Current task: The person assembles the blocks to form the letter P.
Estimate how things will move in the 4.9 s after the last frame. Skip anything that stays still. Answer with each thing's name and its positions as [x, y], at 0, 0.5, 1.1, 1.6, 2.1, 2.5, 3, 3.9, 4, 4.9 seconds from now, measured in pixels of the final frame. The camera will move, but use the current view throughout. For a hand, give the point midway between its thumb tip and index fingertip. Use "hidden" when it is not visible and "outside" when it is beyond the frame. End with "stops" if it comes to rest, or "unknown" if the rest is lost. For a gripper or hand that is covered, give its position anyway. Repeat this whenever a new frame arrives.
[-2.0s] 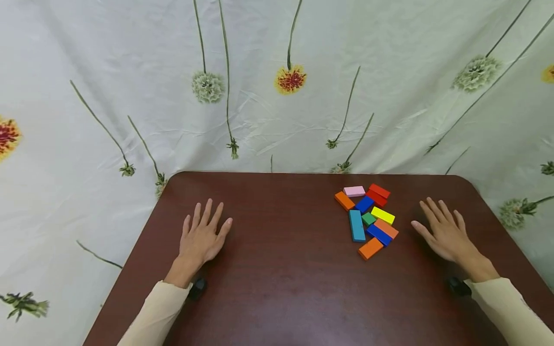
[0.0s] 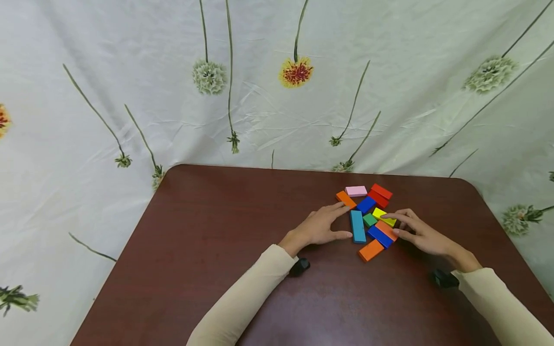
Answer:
long light blue block: [357, 227] [357, 227] [358, 228] [356, 231] [348, 233] [309, 242] [269, 266] [260, 288] stops
left hand: [339, 219] [348, 226] [350, 227] [348, 230] [338, 234] [300, 244] [261, 268] [252, 289] stops
right hand: [377, 224] [376, 226] [376, 226] [375, 226] [374, 226] [374, 227] [375, 227] [374, 227] [374, 227] [377, 237]

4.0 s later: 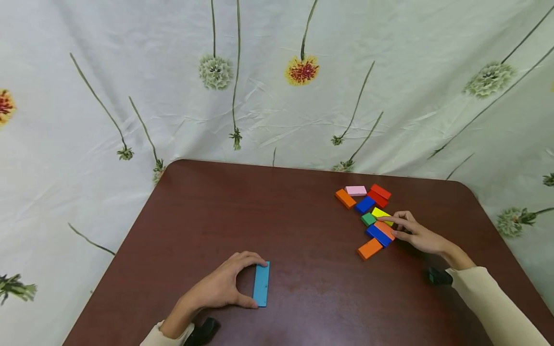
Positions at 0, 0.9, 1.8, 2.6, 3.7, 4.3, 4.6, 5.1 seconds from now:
salmon orange block: [385, 230] [391, 236] [397, 229] [349, 218] [280, 242] [268, 247] stops
right hand: [373, 226] [377, 236] [383, 229] [336, 219] [268, 243] [256, 248] stops

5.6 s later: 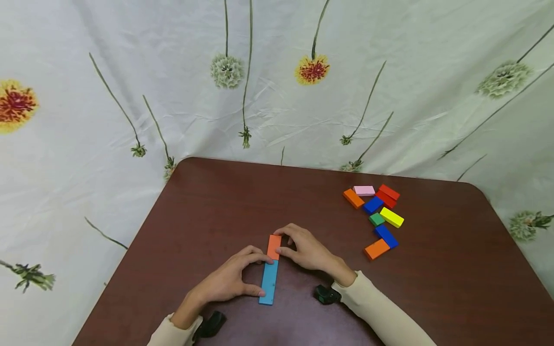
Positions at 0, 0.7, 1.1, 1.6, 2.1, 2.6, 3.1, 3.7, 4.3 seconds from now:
dark blue block: [387, 236] [387, 236] [387, 236] [387, 236] [387, 236] [386, 238] [387, 241] [389, 234] [360, 211]
right hand: [264, 242] [273, 237] [301, 228] [347, 221] [370, 232] [371, 240] [373, 241] [375, 233] [347, 212]

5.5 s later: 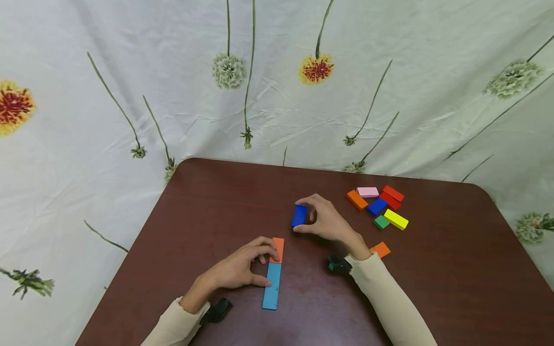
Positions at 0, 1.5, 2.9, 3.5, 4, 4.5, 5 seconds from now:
dark blue block: [299, 216] [280, 227] stops
bright orange block: [357, 200] [357, 200] [357, 200] [357, 201] [355, 200] [344, 200] [325, 200]
right hand: [284, 216] [266, 224] [330, 199] [343, 200] [343, 203] [333, 203] [313, 204]

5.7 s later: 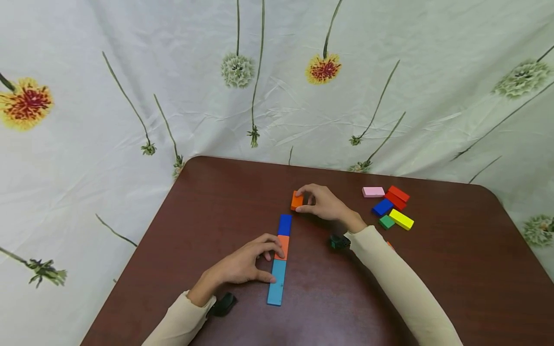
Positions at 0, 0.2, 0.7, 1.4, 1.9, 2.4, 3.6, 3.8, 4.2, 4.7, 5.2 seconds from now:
pink block: [373, 191] [373, 191] [373, 191] [373, 191] [373, 191] [373, 191] [373, 191] [372, 191] [372, 191] [365, 187] [338, 182]
right hand: [286, 203] [280, 204] [277, 206] [277, 205] [287, 201] [312, 197] [361, 193] [362, 193] [362, 193] [353, 189] [329, 184]

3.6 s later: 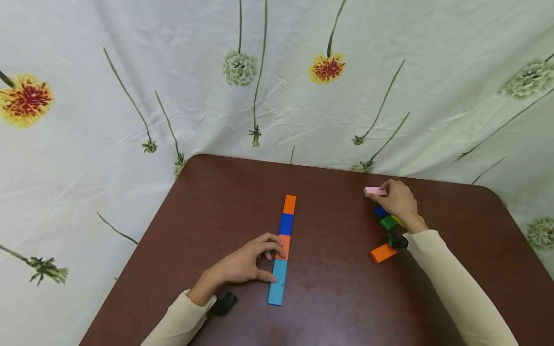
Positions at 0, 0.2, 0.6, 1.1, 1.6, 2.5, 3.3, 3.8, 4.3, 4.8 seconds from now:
pink block: [375, 191] [375, 191] [374, 192] [367, 187] [341, 182] [299, 183] [293, 184] stops
right hand: [364, 193] [364, 193] [364, 193] [356, 189] [331, 184] [289, 186] stops

